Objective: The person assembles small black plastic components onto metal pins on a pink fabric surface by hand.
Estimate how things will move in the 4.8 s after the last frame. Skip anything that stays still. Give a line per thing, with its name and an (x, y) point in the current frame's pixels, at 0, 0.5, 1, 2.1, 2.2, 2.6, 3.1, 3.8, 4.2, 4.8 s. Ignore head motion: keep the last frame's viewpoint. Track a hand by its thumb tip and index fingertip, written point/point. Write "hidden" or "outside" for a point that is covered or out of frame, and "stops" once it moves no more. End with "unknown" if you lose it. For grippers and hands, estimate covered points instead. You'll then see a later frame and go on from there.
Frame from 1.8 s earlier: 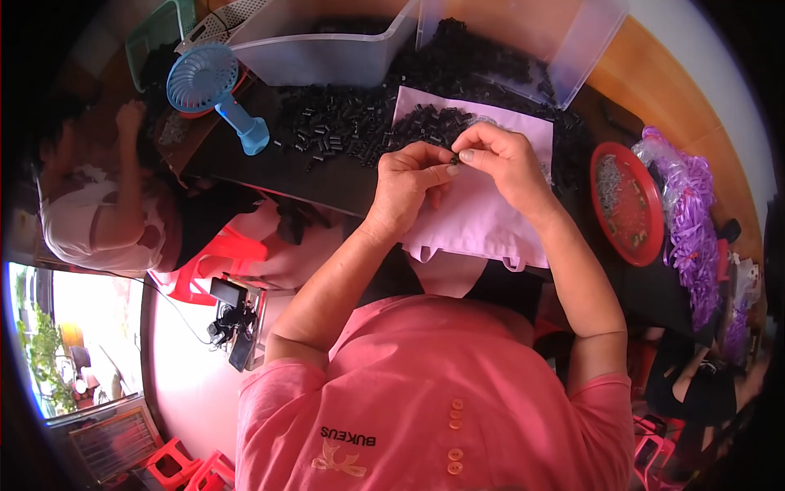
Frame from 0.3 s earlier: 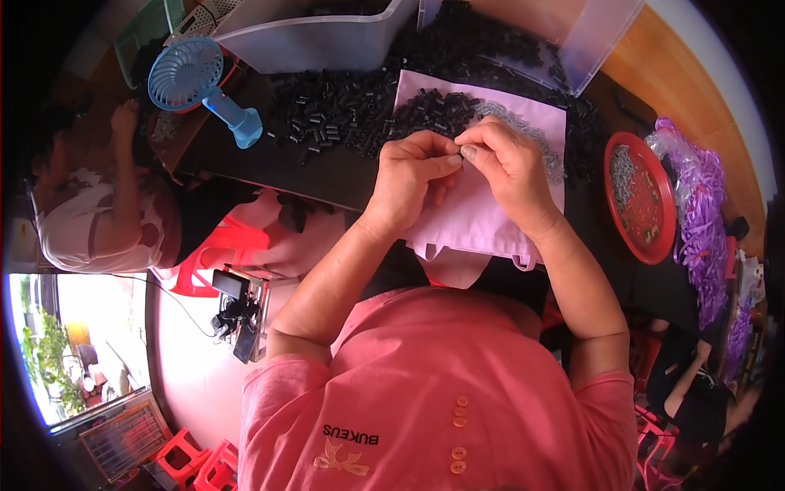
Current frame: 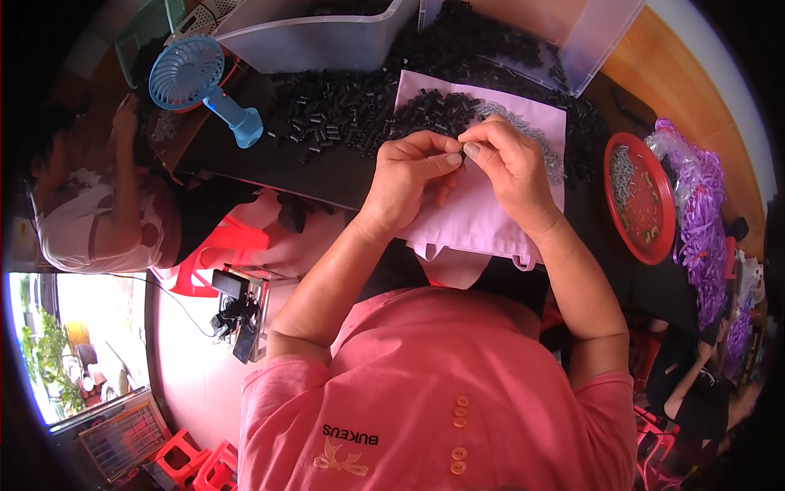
small black plastic component: hidden hidden hidden hidden hidden hidden hidden (470, 176) (460, 163) (460, 161)
left hand: (455, 156)/(457, 153) (452, 150)/(452, 148) (452, 151)/(452, 149) (398, 54)/(399, 62) outside (474, 115)/(476, 108) (470, 119)/(472, 112) (467, 184)/(469, 177) (461, 170)/(460, 159) (458, 166)/(460, 158)
right hand: (473, 148)/(472, 143) (461, 168)/(462, 140) (460, 160)/(464, 148) (484, 131)/(497, 122) (518, 102)/(522, 104) (521, 110)/(522, 113) (508, 133)/(504, 129) stops

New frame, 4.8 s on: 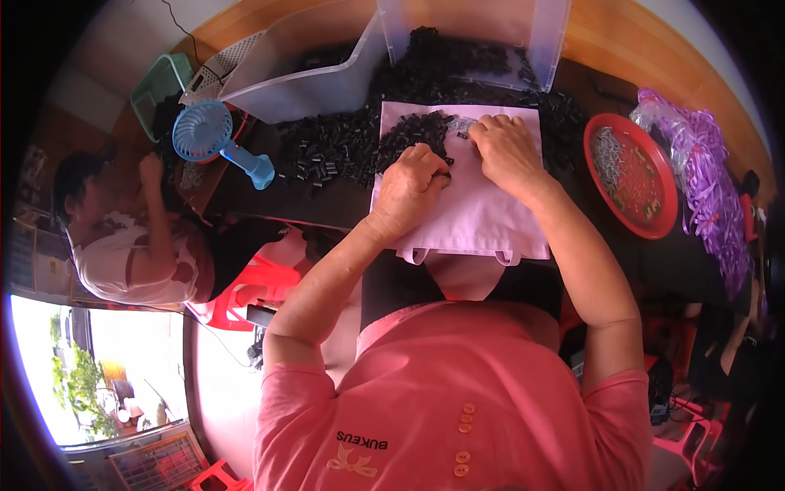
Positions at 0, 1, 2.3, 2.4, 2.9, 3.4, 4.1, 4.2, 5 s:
left hand: (443, 180)/(443, 172) (448, 183)/(449, 171) (437, 175)/(437, 167) (437, 174)/(436, 167) (434, 172)/(433, 166) (429, 169)/(427, 162) (439, 175)/(441, 165) (439, 176)/(441, 165) unknown
right hand: (488, 145)/(480, 142) (474, 147)/(471, 141) (449, 160)/(442, 147) (448, 161)/(442, 147) (447, 162)/(441, 149) (445, 163)/(440, 156) (484, 133)/(478, 127) (478, 138)/(471, 130) (476, 144)/(465, 140)

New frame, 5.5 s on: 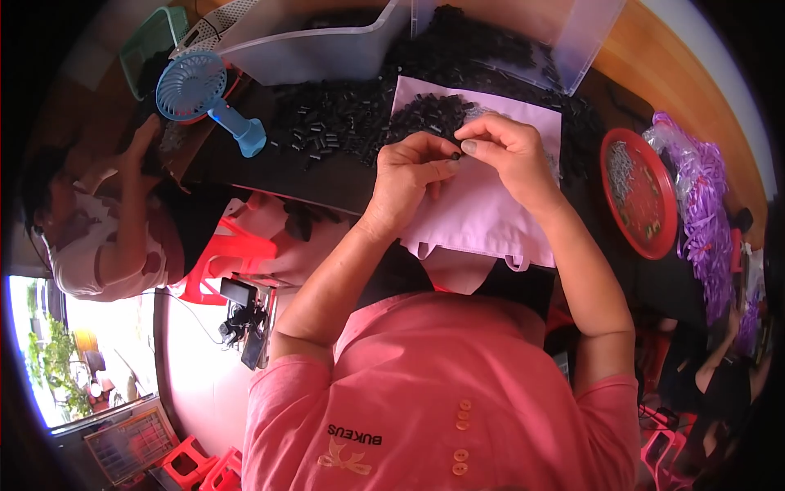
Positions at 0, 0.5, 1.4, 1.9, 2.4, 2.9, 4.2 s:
left hand: (454, 165)/(454, 156) (452, 166)/(452, 156) (452, 172)/(448, 163) (448, 167)/(446, 159) (447, 166)/(446, 159) (444, 153)/(450, 157) (460, 136)/(463, 132)
right hand: (469, 145)/(461, 136) (465, 152)/(462, 143) (467, 160)/(463, 152) (453, 177)/(458, 161) (453, 172)/(458, 159) (459, 180)/(472, 166) (497, 119)/(502, 114)

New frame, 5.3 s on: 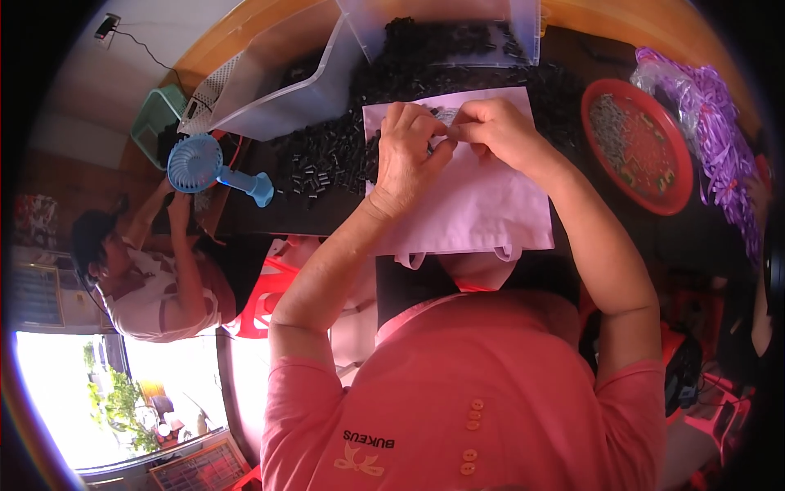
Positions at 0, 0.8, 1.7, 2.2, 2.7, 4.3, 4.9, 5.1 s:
left hand: (447, 147)/(441, 135) (448, 152)/(438, 143) (444, 153)/(435, 146) (443, 159)/(437, 151) (433, 152)/(433, 151) (422, 159)/(433, 154) (437, 161)/(434, 152) (440, 165)/(438, 152)
right hand: (454, 131)/(461, 134) (457, 134)/(452, 140) (448, 142)/(450, 149) (452, 148)/(453, 153) (450, 147)/(453, 150) (454, 134)/(458, 132) (452, 151)/(458, 151) (453, 151)/(456, 152)

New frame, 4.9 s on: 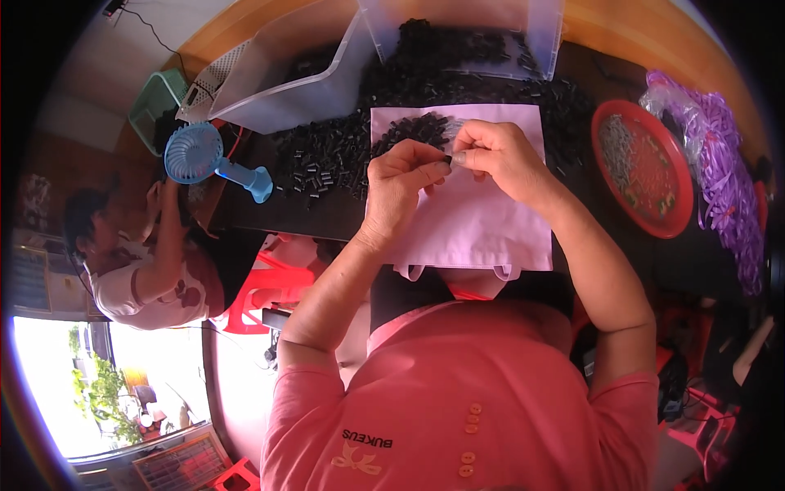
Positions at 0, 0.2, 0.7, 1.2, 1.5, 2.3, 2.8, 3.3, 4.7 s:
small black plastic component: (446, 160) (448, 161) (453, 169) (445, 165) (446, 162) (422, 154) (428, 157) (427, 159) (443, 170)
left hand: (445, 168)/(442, 159) (446, 173)/(445, 160) (448, 177)/(448, 167) (444, 173)/(443, 165) (442, 172)/(442, 160) (422, 160)/(417, 152) (426, 165)/(423, 159) (428, 167)/(424, 160) (443, 179)/(441, 167)
right hand: (461, 160)/(466, 161) (461, 160)/(464, 161) (464, 170)/(469, 167) (456, 164)/(461, 161) (458, 162)/(455, 155) (451, 169)/(444, 163) (463, 167)/(456, 163) (464, 164)/(463, 162) (450, 154)/(450, 149)

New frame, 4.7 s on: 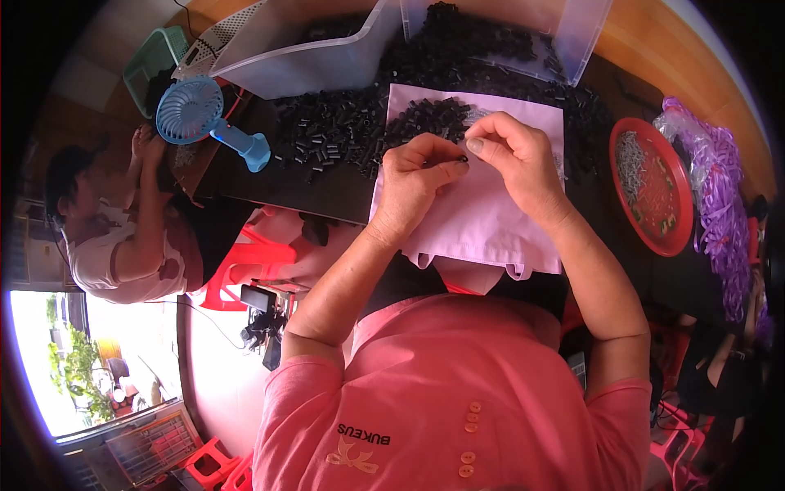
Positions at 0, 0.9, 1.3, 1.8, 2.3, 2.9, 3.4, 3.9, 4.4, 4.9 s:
small black plastic component: (462, 158) (463, 159) (463, 158) (464, 159) (464, 160) (464, 160) (463, 161) (463, 161) (468, 174) (470, 162)
right hand: (474, 143)/(475, 138) (473, 144)/(478, 142) (472, 147)/(476, 146) (472, 150)/(477, 147) (470, 154)/(475, 150) (469, 158)/(476, 153) (468, 159)/(476, 154) (467, 159)/(476, 154) (474, 156)/(476, 153) (484, 151)/(480, 146)

